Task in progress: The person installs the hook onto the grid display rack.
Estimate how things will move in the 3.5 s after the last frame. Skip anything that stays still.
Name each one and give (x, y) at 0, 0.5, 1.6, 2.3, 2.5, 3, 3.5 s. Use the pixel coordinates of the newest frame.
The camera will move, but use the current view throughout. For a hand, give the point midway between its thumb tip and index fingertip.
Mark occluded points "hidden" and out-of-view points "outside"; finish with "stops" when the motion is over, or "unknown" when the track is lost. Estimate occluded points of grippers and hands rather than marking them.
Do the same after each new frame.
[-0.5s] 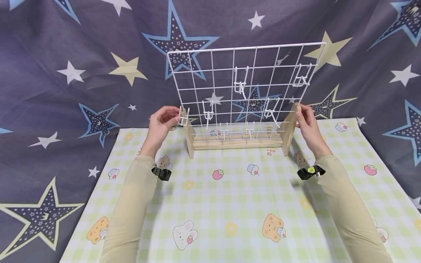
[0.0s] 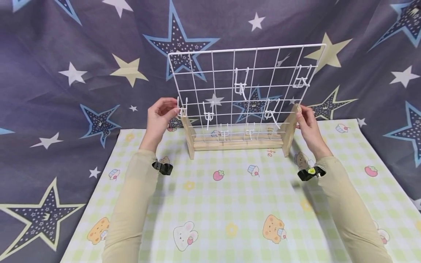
white wire hook: (182, 109) (184, 93) (185, 83) stops
left hand: (174, 105) (176, 91) (174, 82) (175, 85) (174, 86) (175, 86) (173, 93)

